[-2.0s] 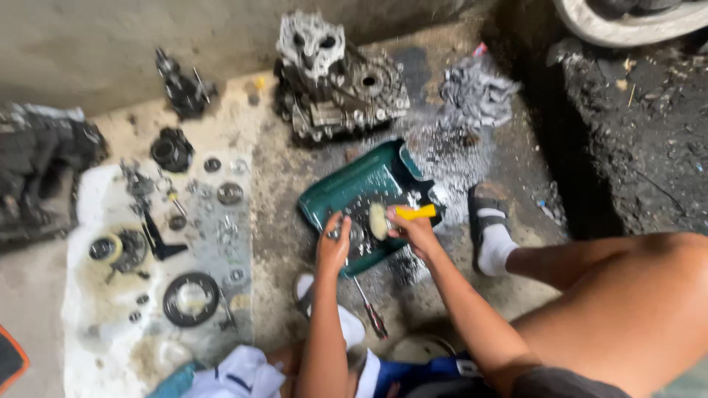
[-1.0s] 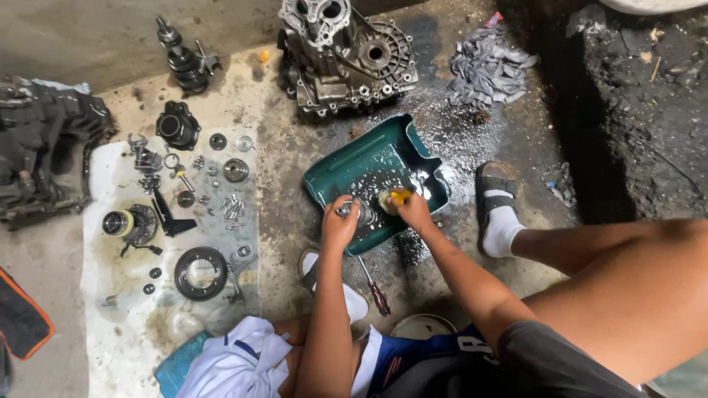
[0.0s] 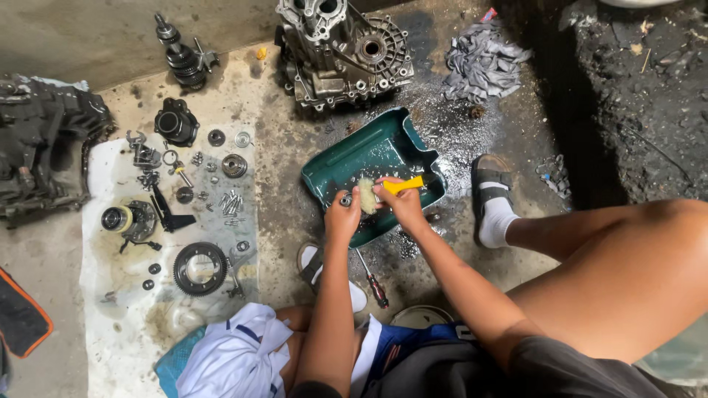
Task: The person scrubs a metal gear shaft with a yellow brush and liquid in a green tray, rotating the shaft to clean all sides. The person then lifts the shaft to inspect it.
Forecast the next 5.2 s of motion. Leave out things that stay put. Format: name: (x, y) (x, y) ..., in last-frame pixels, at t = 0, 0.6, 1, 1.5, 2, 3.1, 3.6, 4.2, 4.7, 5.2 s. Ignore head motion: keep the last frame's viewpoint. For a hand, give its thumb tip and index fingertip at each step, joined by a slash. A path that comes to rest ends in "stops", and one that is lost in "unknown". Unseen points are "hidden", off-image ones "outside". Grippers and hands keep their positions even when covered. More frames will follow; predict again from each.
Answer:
yellow-handled brush: (392, 188) (394, 195) (389, 196) (407, 187) (389, 187) (422, 187) (440, 156) (424, 137) (412, 145) (446, 163)
metal gear shaft: (348, 202) (351, 204) (357, 205) (349, 203) (344, 202) (372, 195) (390, 192) hidden hidden hidden
left hand: (357, 188)/(348, 192) (357, 194)/(347, 195) (364, 200)/(348, 196) (353, 194)/(342, 191) (351, 192)/(341, 193) (379, 177)/(375, 199) (396, 176)/(390, 196) (389, 178)/(395, 196) (385, 159)/(393, 177) (395, 177)/(399, 196)
right hand: (379, 185)/(379, 180) (377, 194)/(379, 188) (384, 199)/(378, 187) (395, 186)/(391, 182) (375, 187)/(381, 179) (407, 182)/(409, 182) (425, 156)/(431, 151) (404, 138)/(411, 129) (397, 149)/(402, 142) (428, 164)/(433, 155)

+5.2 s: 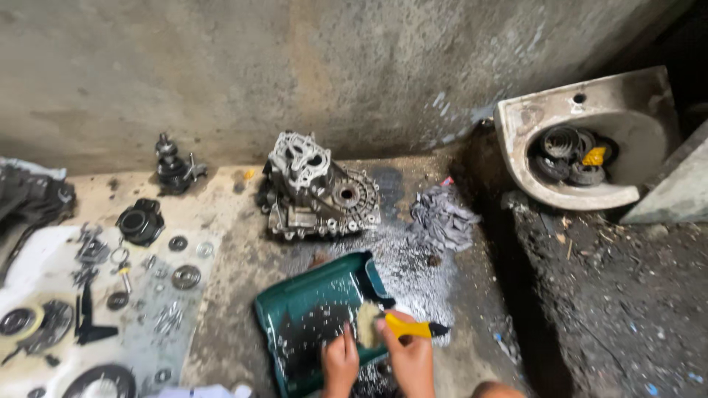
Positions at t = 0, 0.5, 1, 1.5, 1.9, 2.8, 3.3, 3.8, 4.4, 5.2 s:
yellow-handled brush: (398, 327) (388, 319) (359, 334) (333, 348) (371, 327) (343, 360) (344, 361) (346, 366) (349, 364) (381, 311)
metal gear shaft: hidden (335, 344) (314, 349) (310, 361) (317, 347) hidden hidden hidden hidden (330, 346)
left hand: (348, 327)/(350, 348) (338, 327)/(334, 352) (322, 337)/(328, 360) (324, 343)/(320, 348) (329, 338)/(324, 333) (341, 334)/(336, 326) (340, 332)/(336, 323) (338, 333)/(335, 324) (342, 335)/(340, 326) (335, 330)/(331, 345)
right hand: (380, 326)/(387, 316) (377, 317)/(385, 308) (331, 360)/(319, 348) (329, 346)/(324, 337) (356, 329)/(357, 316) (327, 365)/(325, 341) (327, 366)/(325, 343) (328, 369)/(327, 346) (331, 368)/(330, 347) (370, 304)/(369, 298)

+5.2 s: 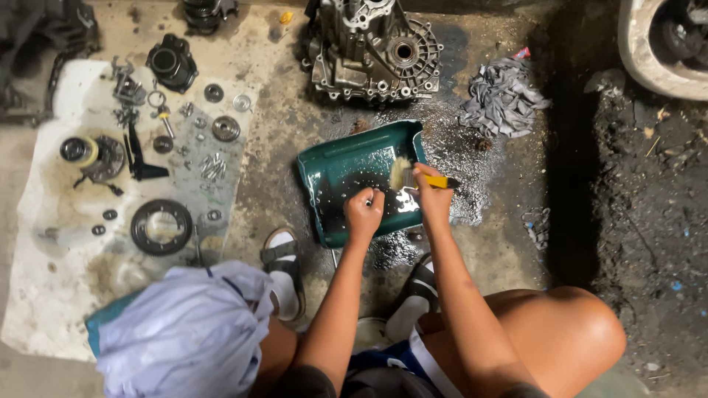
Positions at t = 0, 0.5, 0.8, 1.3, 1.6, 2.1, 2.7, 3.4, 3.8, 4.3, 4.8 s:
yellow-handled brush: (426, 178) (376, 219) (388, 197) (392, 217) (388, 214) (384, 219) (389, 216) (389, 211) (394, 207) (408, 206) (393, 221)
metal gear shaft: (370, 203) (349, 213) (345, 210) (345, 211) (342, 213) (337, 208) (345, 206) (346, 198) (359, 197) (370, 205) (352, 199)
left hand: (377, 189)/(371, 203) (352, 199)/(350, 214) (344, 191)/(348, 211) (341, 196)/(349, 195) (338, 193)/(347, 193) (339, 195)/(336, 193) (354, 190)/(338, 191) (358, 186)/(333, 181) (371, 192)/(356, 184) (383, 197)/(366, 183) (363, 190)/(350, 187)
right hand: (416, 169)/(415, 164) (372, 229)/(374, 202) (378, 195)/(377, 188) (391, 209)/(387, 201) (382, 203)/(378, 197) (374, 208)/(371, 203) (374, 208)/(375, 200) (379, 202)/(378, 197) (385, 201)/(386, 194) (395, 199)/(393, 188) (381, 213)/(380, 205)

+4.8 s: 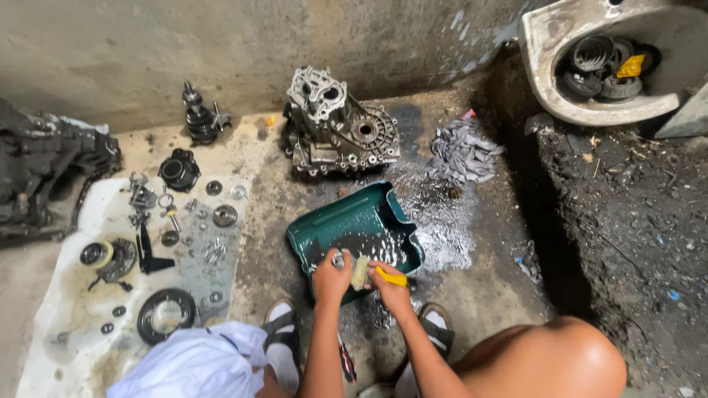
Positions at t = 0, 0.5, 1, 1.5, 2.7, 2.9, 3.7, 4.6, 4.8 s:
yellow-handled brush: (382, 275) (375, 280) (369, 280) (378, 280) (382, 263) (375, 262) (386, 278) (376, 276) (376, 273)
left hand: (348, 250)/(339, 250) (342, 249)/(332, 255) (338, 251)/(329, 248) (343, 249)/(318, 250) (342, 246)/(331, 243) (348, 253)/(337, 243) (354, 248)/(339, 245) (348, 245)/(335, 241) (346, 246)/(333, 238)
right hand: (369, 269)/(368, 262) (364, 273)/(362, 265) (357, 277)/(356, 270) (366, 272)/(365, 267) (373, 255)/(376, 249) (368, 265)/(367, 251) (377, 270)/(376, 264) (368, 270)/(367, 264) (369, 269)/(367, 264)

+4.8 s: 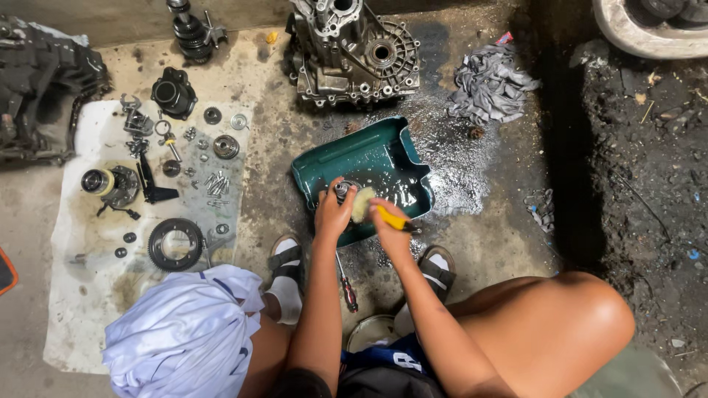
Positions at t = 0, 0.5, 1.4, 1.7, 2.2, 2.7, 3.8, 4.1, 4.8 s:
yellow-handled brush: (384, 213) (397, 213) (401, 201) stops
metal gear shaft: (345, 191) (351, 199) (357, 203) (358, 199) (363, 201) stops
left hand: (354, 185)/(340, 175) (358, 184)/(339, 176) (360, 184)/(350, 182) (357, 171)/(359, 186) (363, 181)/(348, 188) (357, 182)/(351, 191) (361, 183)/(356, 192) (362, 184)/(356, 189) (365, 179)/(357, 188)
right hand: (377, 209)/(375, 203) (387, 204)/(385, 198) (364, 183)/(367, 193) (361, 176)/(373, 191) (368, 185)/(370, 196) (367, 195)/(366, 193) stops

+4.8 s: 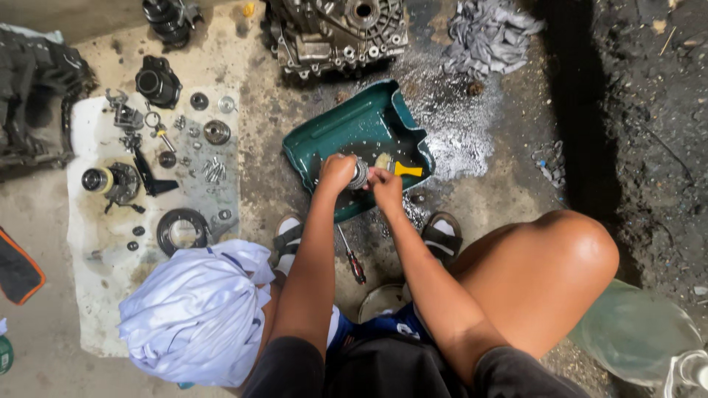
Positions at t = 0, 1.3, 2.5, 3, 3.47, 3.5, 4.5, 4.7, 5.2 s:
left hand: (358, 149)/(352, 159) (359, 148)/(354, 160) (356, 152)/(350, 165) (356, 144)/(354, 162) (353, 151)/(351, 160) (353, 152)/(350, 160) (362, 154)/(353, 164) (361, 156)/(353, 163) (374, 152)/(357, 150)

